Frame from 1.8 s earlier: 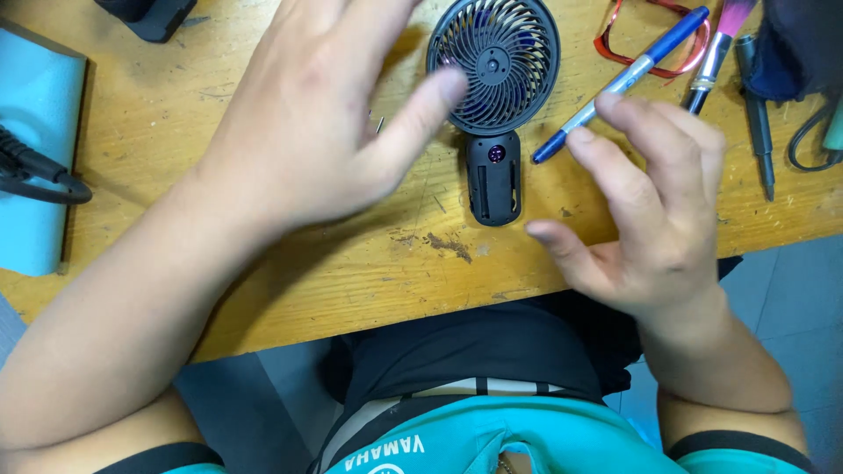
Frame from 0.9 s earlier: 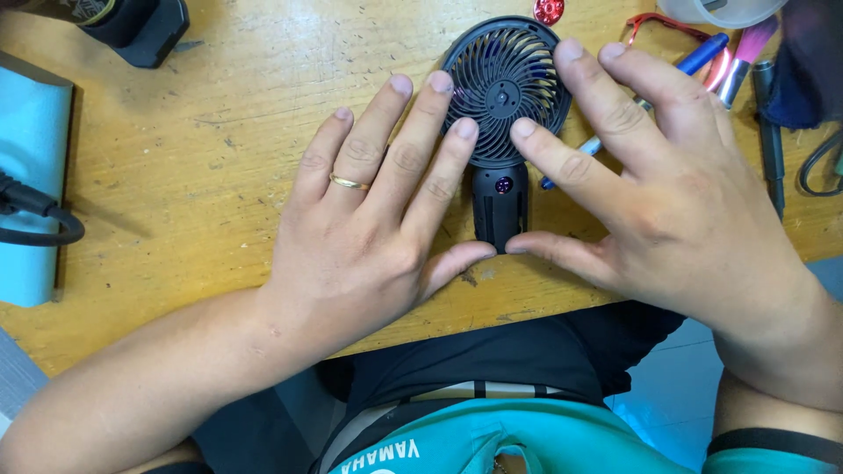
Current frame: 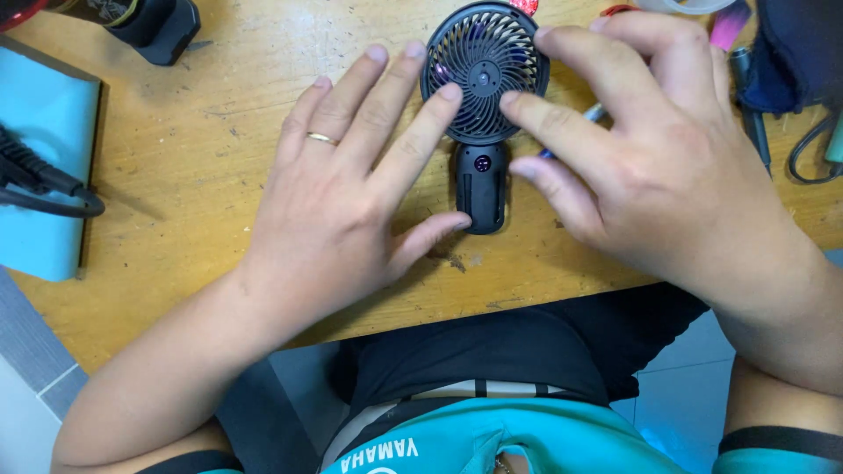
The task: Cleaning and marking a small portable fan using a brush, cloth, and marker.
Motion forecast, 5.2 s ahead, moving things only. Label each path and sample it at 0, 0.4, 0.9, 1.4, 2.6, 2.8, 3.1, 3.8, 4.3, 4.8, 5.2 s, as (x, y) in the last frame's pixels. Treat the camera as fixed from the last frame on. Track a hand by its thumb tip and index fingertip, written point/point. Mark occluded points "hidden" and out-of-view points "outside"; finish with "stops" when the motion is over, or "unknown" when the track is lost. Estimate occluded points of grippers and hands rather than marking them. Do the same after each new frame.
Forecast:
small black handheld fan: (483, 105) (458, 107) (527, 130) (558, 114) (571, 115) (555, 131) (549, 132) (573, 178) (508, 190) (489, 179) (506, 150)
left hand: (466, 210)/(450, 88) (496, 215)/(410, 174) (477, 253)/(465, 214) (425, 181)/(446, 214) (449, 206)/(498, 190) (463, 200)/(500, 179) (462, 204)/(492, 168) (491, 237)/(504, 176) (472, 211)/(485, 125) (427, 165)/(475, 102) (471, 224)/(484, 122)
right hand: (526, 155)/(515, 95) (456, 65)/(471, 21) (578, 66)/(573, 21) (646, 50)/outside (663, 34)/outside (630, 54)/outside (626, 90)/(607, 2) (704, 201)/(588, 80) (583, 171)/(505, 99) (536, 143)/(504, 82) (583, 93)/(512, 50)

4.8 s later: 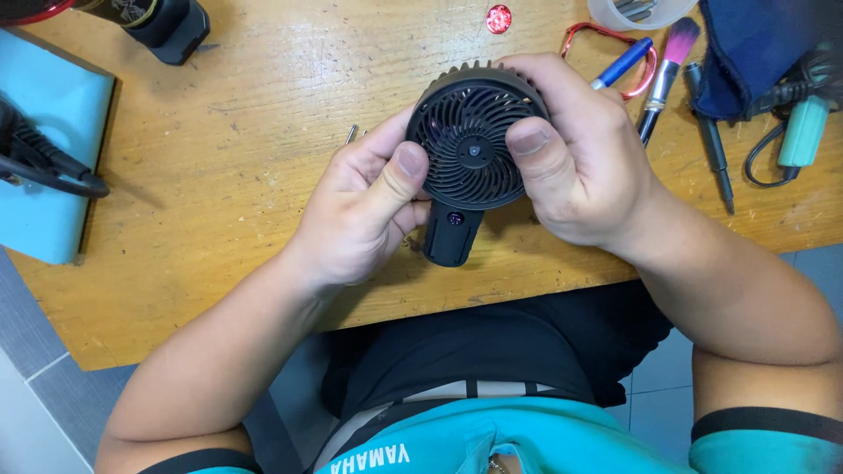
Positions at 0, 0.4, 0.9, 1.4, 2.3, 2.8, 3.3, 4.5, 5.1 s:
small black handheld fan: (470, 166) (485, 140) (483, 139) (480, 140) (477, 152) (484, 179) (480, 160) (505, 158) (493, 164)
blue and grey marker pen: (609, 76) (609, 76) (609, 76) (609, 76) (609, 76) (609, 76) (609, 76) (681, 133) (661, 173)
blue marker cap: (628, 59) (628, 59) (628, 59) (628, 59) (628, 59) (628, 59) (628, 59) (675, 102) (705, 114)
left hand: (415, 152)/(462, 102) (456, 211)/(469, 119) (453, 211)/(466, 116) (462, 211)/(468, 120) (458, 203)/(455, 118) (457, 201)/(484, 176) (460, 179)/(425, 126) (467, 208)/(429, 72) (479, 221)/(470, 104)
right hand: (507, 129)/(484, 82) (545, 85)/(491, 54) (543, 85)/(495, 46) (537, 86)/(491, 46) (542, 180)/(506, 26) (516, 149)/(481, 87) (578, 122)/(566, 100) (662, 152)/(652, 127) (643, 173)/(622, 136)

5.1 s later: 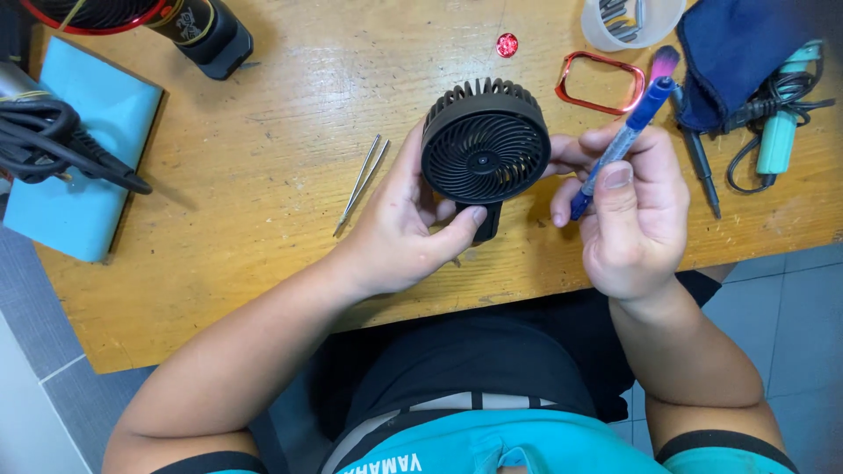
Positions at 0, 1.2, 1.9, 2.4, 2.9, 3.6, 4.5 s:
small black handheld fan: (485, 166) (526, 244) (520, 195) (501, 180) (489, 179) (489, 171) (483, 161)
blue and grey marker pen: (619, 145) (624, 119) (626, 118) (621, 125) (618, 128) (622, 112) (625, 34)
blue marker cap: (651, 103) (656, 82) (650, 81) (649, 82) (647, 84) (649, 61) (553, 109)
left hand: (473, 218)/(464, 114) (501, 312)/(489, 170) (493, 256)/(505, 198) (487, 245)/(503, 208) (482, 243)/(488, 204) (488, 234)/(474, 214) (488, 217)/(472, 166)
right hand: (612, 166)/(593, 139) (620, 147)/(594, 121) (616, 146)/(589, 123) (619, 148)/(593, 125) (616, 148)/(591, 124) (610, 138)/(585, 116) (631, 57)/(625, 41)

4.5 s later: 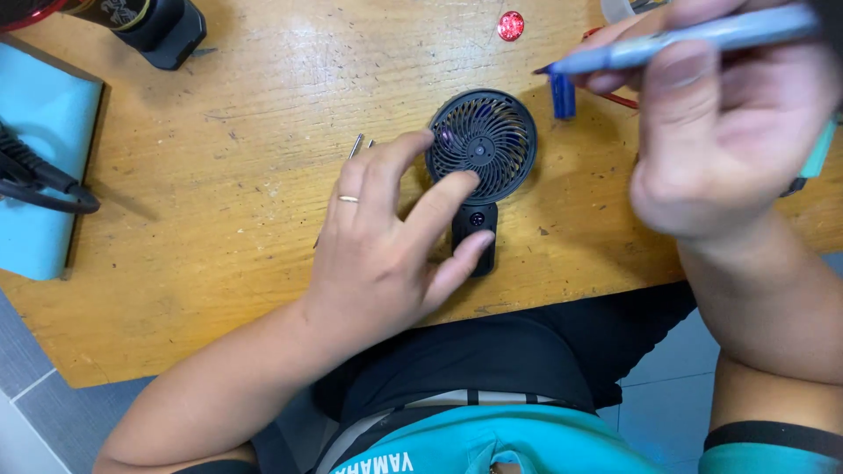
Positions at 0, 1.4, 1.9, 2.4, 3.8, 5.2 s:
blue and grey marker pen: (685, 42) (597, 140) (625, 128) (603, 150) (568, 159) (545, 200)
left hand: (484, 229)/(466, 172) (489, 270)/(486, 171) (486, 271)/(486, 172) (488, 268)/(485, 171) (491, 253)/(480, 165) (451, 215)/(480, 167)
right hand: (675, 51)/(666, 25) (521, 138)/(550, 99) (541, 122)/(562, 93) (516, 131)/(549, 104) (503, 136)/(519, 115) (495, 164)/(499, 145)

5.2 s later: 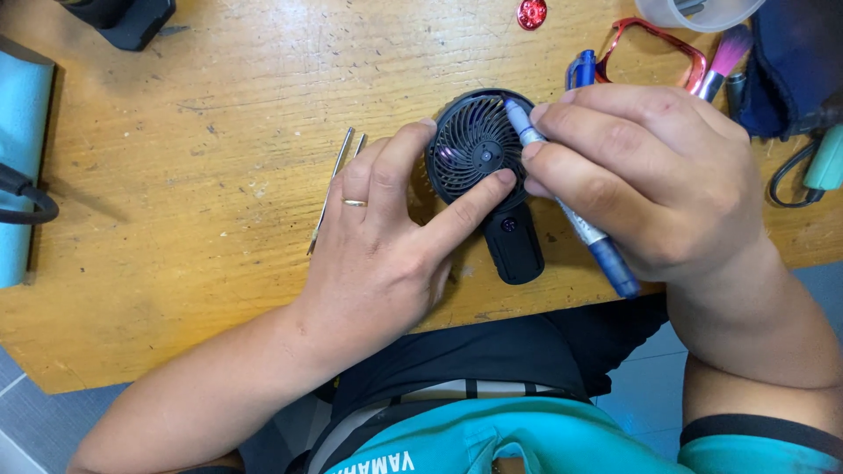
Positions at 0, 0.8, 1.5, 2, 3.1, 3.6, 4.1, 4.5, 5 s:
small black handheld fan: (489, 166) (494, 169) (491, 169) (493, 156) (483, 138) (513, 149) (511, 146) (517, 150) (509, 148)
blue and grey marker pen: (577, 217) (666, 136) (627, 199) (582, 235) (531, 218) (548, 230) (554, 235) (579, 206) (557, 221)
left hand: (462, 220)/(499, 172) (451, 220)/(502, 172) (465, 218)/(505, 173) (464, 216)/(509, 155) (480, 201)/(499, 139) (503, 205)/(443, 64) (513, 207)/(454, 45) (507, 204)/(463, 43) (506, 204)/(469, 44)
right hand: (520, 173)/(528, 152) (568, 130)/(585, 109) (555, 157)/(565, 144) (551, 170)/(548, 148) (521, 171)/(513, 142) (537, 178)/(532, 147) (530, 200)/(524, 165) (549, 161)/(550, 141) (530, 180)/(531, 156)

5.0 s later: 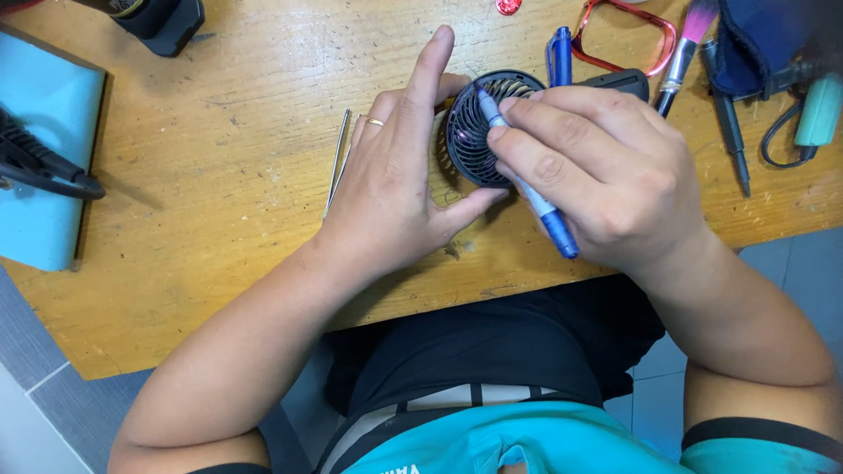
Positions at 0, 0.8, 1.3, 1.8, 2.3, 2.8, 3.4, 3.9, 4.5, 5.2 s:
small black handheld fan: (487, 132) (495, 133) (485, 139) (490, 137) (479, 139) (498, 133) (494, 135) (488, 122) (518, 89) (516, 102)
blue and grey marker pen: (529, 188) (546, 175) (527, 180) (552, 171) (526, 185) (550, 175) (550, 179) (529, 190) (551, 181) (570, 167)
left hand: (495, 192)/(437, 37) (499, 194)/(464, 71) (505, 197)/(465, 76) (501, 202)/(458, 77) (505, 202)/(457, 74) (499, 206)/(458, 102) (485, 205)/(467, 85) (487, 200)/(464, 89) (489, 207)/(473, 103) (431, 78)/(488, 3)
right hand: (504, 154)/(499, 129) (518, 143)/(516, 117) (497, 150)/(494, 125) (519, 150)/(515, 118) (494, 158)/(491, 127) (515, 151)/(514, 122) (512, 158)/(512, 127) (498, 164)/(494, 136) (516, 151)/(515, 120) (531, 155)/(527, 126)

